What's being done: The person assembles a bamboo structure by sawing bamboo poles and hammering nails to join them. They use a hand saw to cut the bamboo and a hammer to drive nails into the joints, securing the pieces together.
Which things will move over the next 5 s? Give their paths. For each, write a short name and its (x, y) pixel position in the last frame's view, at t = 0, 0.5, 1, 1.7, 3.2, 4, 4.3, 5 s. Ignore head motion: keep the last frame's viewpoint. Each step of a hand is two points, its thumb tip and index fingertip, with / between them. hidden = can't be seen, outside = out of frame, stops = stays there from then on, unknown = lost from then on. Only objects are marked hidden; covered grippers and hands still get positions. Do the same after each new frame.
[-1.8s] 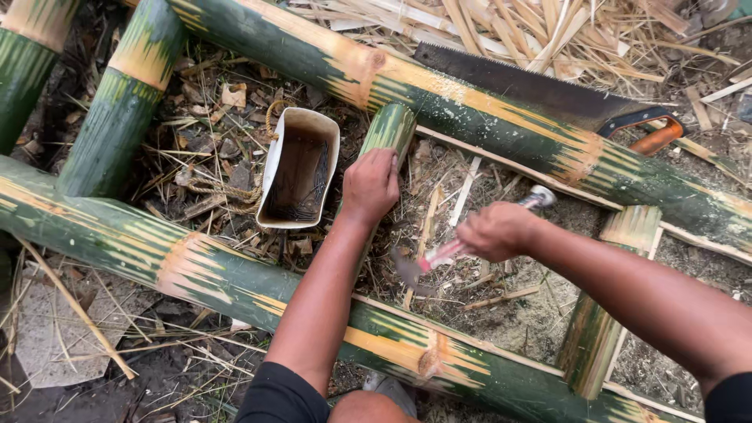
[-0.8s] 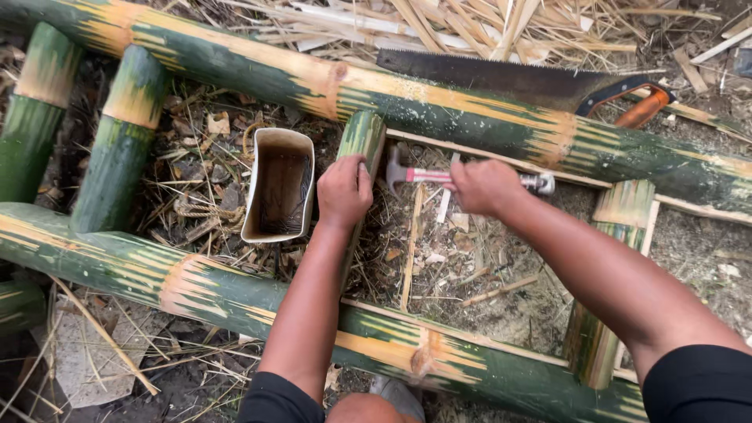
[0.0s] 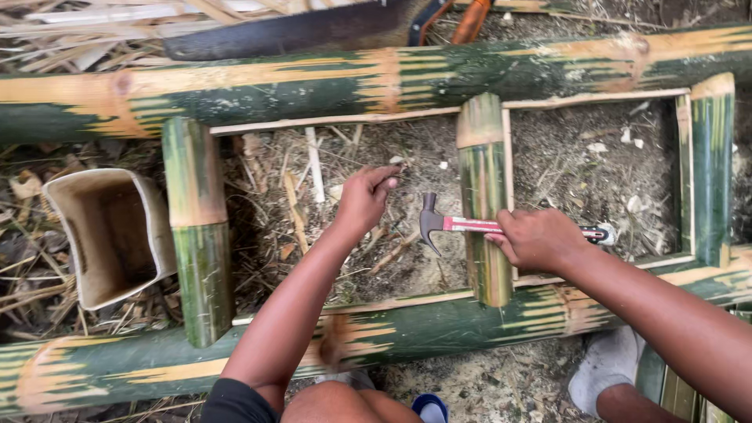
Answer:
claw hammer with red and black handle: (503, 228) (508, 236) (514, 235) (522, 203) (504, 173) (527, 193) (525, 194) (501, 150)
small metal nail: (399, 170) hidden hidden (426, 134) hidden hidden hidden hidden
left hand: (396, 182)/(398, 168) (418, 168)/(411, 169) (428, 143)/(434, 142) (427, 139)/(433, 136) (423, 139)/(430, 136) (416, 128)/(412, 132) stops
right hand: (493, 234)/(513, 226) (499, 243)/(515, 236) (514, 242)/(523, 232) (519, 212)/(524, 199) (506, 179)/(519, 172) (518, 183)/(521, 174) (512, 183)/(521, 170) (501, 170)/(520, 161)

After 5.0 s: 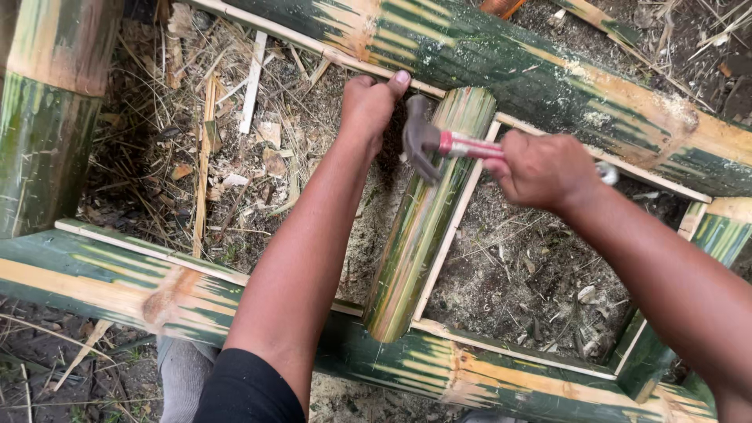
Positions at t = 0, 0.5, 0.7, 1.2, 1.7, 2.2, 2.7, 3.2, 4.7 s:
claw hammer with red and black handle: (496, 152) (490, 222) (482, 194) (512, 138) (504, 175) (503, 160) (512, 158) (446, 221) (327, 237)
left hand: (406, 73)/(401, 79) (407, 73)/(404, 80) (406, 71)/(402, 78) (409, 72)/(403, 74) (407, 66)/(406, 86) (409, 63)/(409, 85) (407, 66)/(405, 87) (336, 130)/(333, 127) (499, 41)/(517, 9)
right hand: (481, 176)/(512, 178) (483, 202)/(508, 190) (477, 193)/(505, 184) (479, 161)/(521, 164) (484, 172)/(530, 160) (482, 173)/(525, 157) (490, 168)/(537, 154) (418, 233)/(452, 224) (603, 28)/(613, 4)

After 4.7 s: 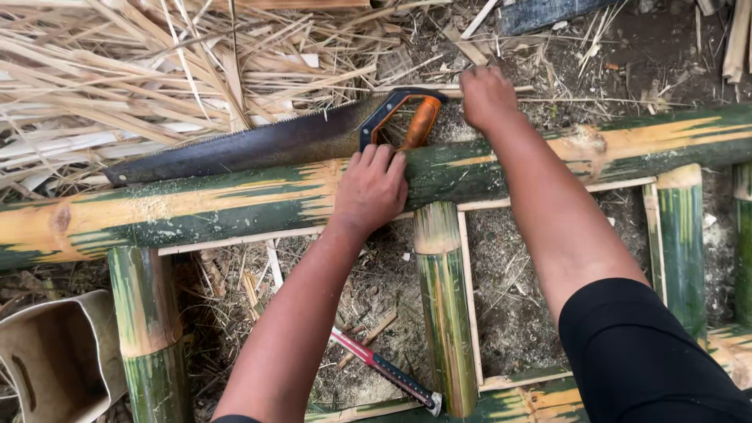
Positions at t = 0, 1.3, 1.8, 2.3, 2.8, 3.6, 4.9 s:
left hand: (397, 180)/(396, 157) (416, 282)/(409, 284) (421, 299)/(418, 305) (422, 292)/(415, 296) (425, 291)/(414, 290) (415, 282)/(412, 287) (424, 296)/(410, 292)
right hand: (470, 103)/(467, 85) outside/(400, 411) outside outside outside/(379, 417) (429, 356)/(439, 325) (424, 359)/(432, 358)

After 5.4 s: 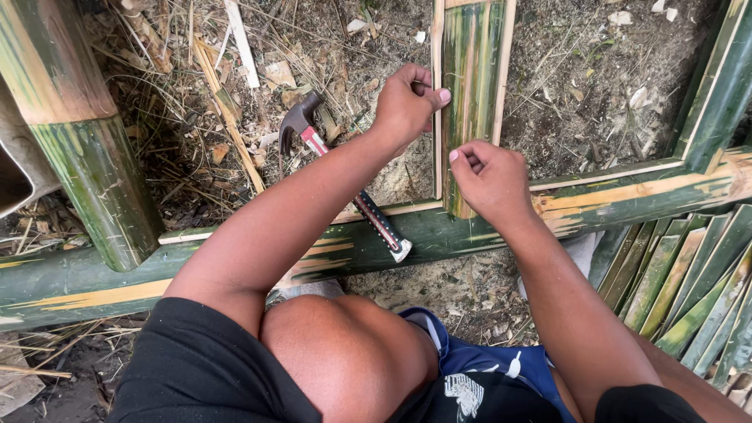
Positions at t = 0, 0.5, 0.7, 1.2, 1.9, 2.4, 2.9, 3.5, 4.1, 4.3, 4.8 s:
short thin green bamboo strip: (437, 89) (435, 90) (437, 86) (200, 9) outside (33, 70) (48, 125) (76, 130) (84, 141) (84, 148) (86, 148)
left hand: (446, 93)/(433, 88) (446, 89)/(431, 85) (449, 86)/(433, 82) (199, 86)/(188, 45) (228, 20)/outside (59, 82)/(13, 21) (43, 48)/(26, 57) (33, 16)/(75, 48) (15, 9)/(92, 69) (15, 10)/(95, 69) (25, 8)/(104, 69)
right hand: (455, 154)/(455, 157) (454, 148)/(454, 153) (458, 138)/(457, 145) (347, 147)/(348, 140) outside outside outside (378, 242)/(365, 114) (209, 187)/(173, 81) (210, 164)/(178, 75) (249, 154)/(226, 87)

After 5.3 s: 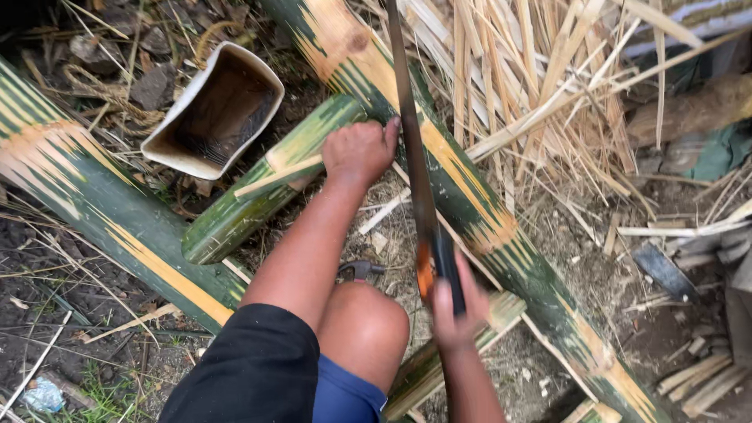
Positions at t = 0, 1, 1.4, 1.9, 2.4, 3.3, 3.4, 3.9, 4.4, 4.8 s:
hand saw with orange and black handle: (419, 176) (420, 152) (478, 279) (424, 274) (425, 261) (423, 264) (417, 177) (416, 189) (412, 183) (418, 231)
short thin green bamboo strip: (320, 161) (321, 164) (357, 144) (330, 162) (342, 160) (337, 165) (337, 164) (336, 166) stops
left hand: (396, 120)/(374, 148) (393, 120)/(373, 144) (385, 116)/(377, 142) (315, 165)/(328, 162) (403, 137)/(384, 142) (404, 130)/(383, 152) stops
right hand: (445, 280)/(460, 242) (439, 259)/(453, 224) (473, 358)/(493, 311) (431, 334)/(452, 302) (434, 328)/(454, 294) (441, 355)/(463, 315) (437, 287)/(457, 251) (441, 292)/(457, 257) (437, 284)/(453, 249) (445, 315)/(461, 277)

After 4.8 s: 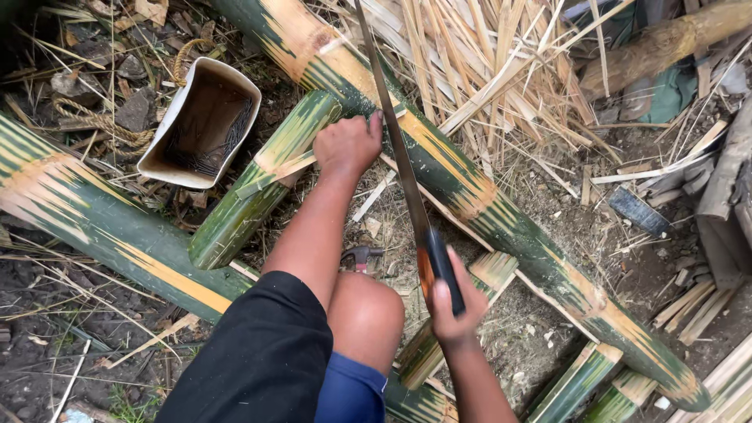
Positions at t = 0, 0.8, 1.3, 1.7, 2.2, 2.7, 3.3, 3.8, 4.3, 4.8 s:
hand saw with orange and black handle: (403, 162) (409, 191) (385, 150) (388, 148) (393, 157) (392, 158) (387, 143) (379, 121) (395, 201) (387, 166)
short thin green bamboo strip: (321, 154) (342, 127) (354, 100) (362, 96) (361, 100) (361, 106) (360, 109) (359, 111) stops
left hand: (378, 112)/(363, 136) (324, 140)/(324, 126) (252, 102)/(251, 85) (350, 88)/(344, 88) (367, 92)/(352, 114) (368, 97)/(354, 123) (368, 99)/(355, 123) (364, 99)/(351, 122) (362, 100)/(353, 131) (360, 102)/(354, 129)
right hand: (439, 269)/(449, 233) (438, 319)/(451, 282) (414, 271)/(430, 238) (415, 267)/(430, 234) (425, 271)/(438, 239) (424, 286)/(439, 252) (422, 260)/(434, 225) (416, 224)/(425, 193) (431, 321)/(442, 286) (423, 286)/(434, 253)

